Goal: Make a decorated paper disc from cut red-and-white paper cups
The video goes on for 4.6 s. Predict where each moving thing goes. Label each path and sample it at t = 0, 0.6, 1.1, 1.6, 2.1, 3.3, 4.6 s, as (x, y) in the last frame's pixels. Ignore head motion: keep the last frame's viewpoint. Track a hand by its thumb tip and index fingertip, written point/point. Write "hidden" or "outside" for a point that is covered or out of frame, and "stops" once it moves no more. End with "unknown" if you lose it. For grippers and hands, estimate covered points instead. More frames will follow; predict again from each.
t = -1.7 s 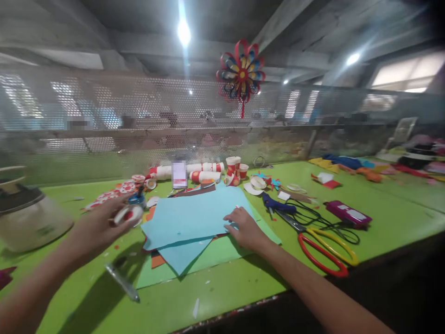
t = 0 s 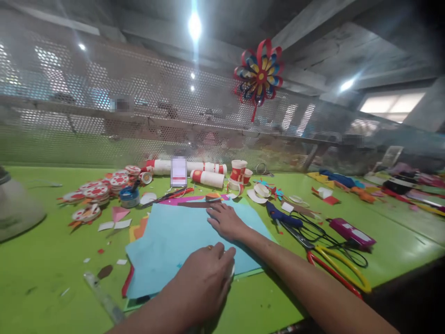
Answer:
white paper disc with red hexagon: (232, 269) (230, 269) (233, 269) (230, 268) (226, 260) (229, 263) (228, 257)
left hand: (230, 272)/(233, 265) (227, 272)/(234, 262) (230, 272)/(238, 265) (222, 270)/(238, 259) (219, 268)/(236, 250) (225, 276)/(227, 265) (235, 271)/(233, 254)
right hand: (209, 219)/(207, 211) (210, 224)/(208, 215) (222, 215)/(222, 215) (228, 225)/(220, 219) (254, 227)/(251, 230) (186, 216)/(183, 207) (169, 205)/(168, 199)

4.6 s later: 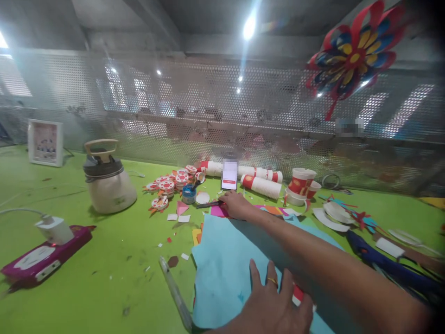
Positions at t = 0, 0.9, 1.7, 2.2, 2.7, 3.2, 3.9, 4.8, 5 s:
white paper disc with red hexagon: (298, 296) (298, 297) (300, 304) (302, 309) (300, 309) (299, 299) (279, 284) (270, 282) (271, 283)
translucent gray pen: (175, 293) (175, 293) (175, 293) (175, 293) (190, 230) (349, 271) (327, 262) (317, 268) (317, 273)
left hand: (313, 323)/(304, 294) (300, 329)/(308, 301) (290, 326)/(305, 304) outside/(311, 307) outside/(312, 316) (303, 318)/(292, 271) (284, 302)/(283, 278) (274, 299)/(274, 281) (269, 296)/(280, 276)
right hand: (220, 208)/(219, 201) (243, 211)/(242, 204) (279, 187)/(280, 182) (243, 191)/(245, 192) (183, 226)/(192, 233) (335, 255)/(331, 253) (315, 245)/(329, 260) (297, 268)/(299, 276) (296, 273)/(296, 280)

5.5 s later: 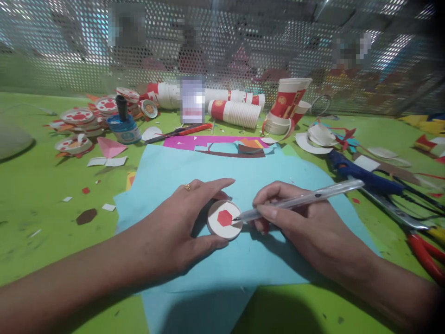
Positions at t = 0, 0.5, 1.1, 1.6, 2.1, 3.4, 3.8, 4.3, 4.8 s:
translucent gray pen: (298, 201) (298, 203) (299, 209) stops
left hand: (226, 235)/(235, 184) (224, 258)/(242, 194) (227, 245)/(239, 195) (226, 244)/(239, 194) (226, 245)/(239, 197) stops
right hand: (257, 208)/(257, 213) (261, 208)/(264, 222) (255, 219)/(260, 227) (253, 223)/(255, 228) stops

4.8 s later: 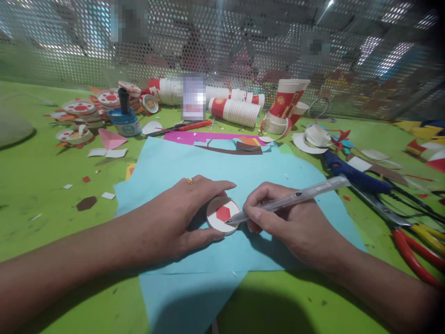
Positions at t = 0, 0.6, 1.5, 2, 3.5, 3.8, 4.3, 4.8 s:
white paper disc with red hexagon: (223, 214) (223, 215) (224, 214) (225, 215) (225, 216) (226, 217) (220, 215) (218, 223)
translucent gray pen: (288, 201) (288, 200) (287, 202) (288, 204) (286, 208) (290, 189) (288, 199) (299, 186)
left hand: (222, 230)/(235, 190) (221, 232)/(234, 191) (222, 234)/(237, 194) (224, 233)/(240, 197) (222, 234)/(241, 194) (217, 231)/(240, 185) (230, 241)/(237, 188) (228, 263)/(235, 178)
right hand: (247, 213)/(250, 218) (247, 212)/(251, 218) (248, 212)/(251, 219) (250, 218)/(252, 224) (246, 221)/(250, 227) (258, 191)/(262, 202) (251, 204)/(256, 215) (265, 186)/(268, 195)

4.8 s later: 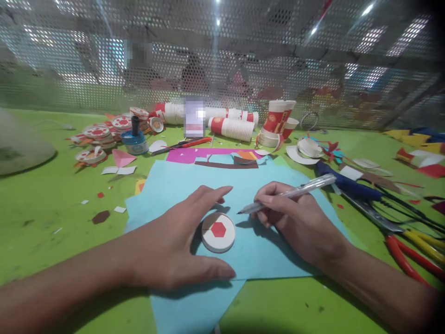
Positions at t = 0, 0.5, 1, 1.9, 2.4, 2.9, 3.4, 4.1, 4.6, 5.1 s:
translucent gray pen: (286, 196) (282, 204) (281, 210) (278, 214) stops
left hand: (228, 267)/(232, 190) (197, 256)/(237, 197) (223, 249)/(233, 189) stops
right hand: (258, 197)/(261, 205) (253, 209)/(256, 217) (246, 218)/(249, 226) (243, 228)/(244, 233) (242, 225)/(245, 232) (242, 226)/(245, 233) (242, 227)/(245, 233) (242, 228)/(245, 234) (242, 227)/(245, 232) (245, 231)/(247, 237)

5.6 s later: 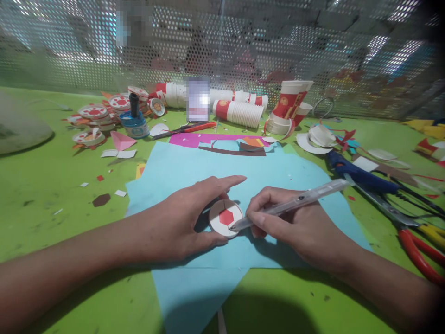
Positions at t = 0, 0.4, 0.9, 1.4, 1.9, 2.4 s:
left hand: (225, 237)/(245, 179) (223, 238)/(247, 181) (221, 235)/(251, 184) (221, 233)/(253, 185) (219, 236)/(254, 187) (222, 234)/(255, 189)

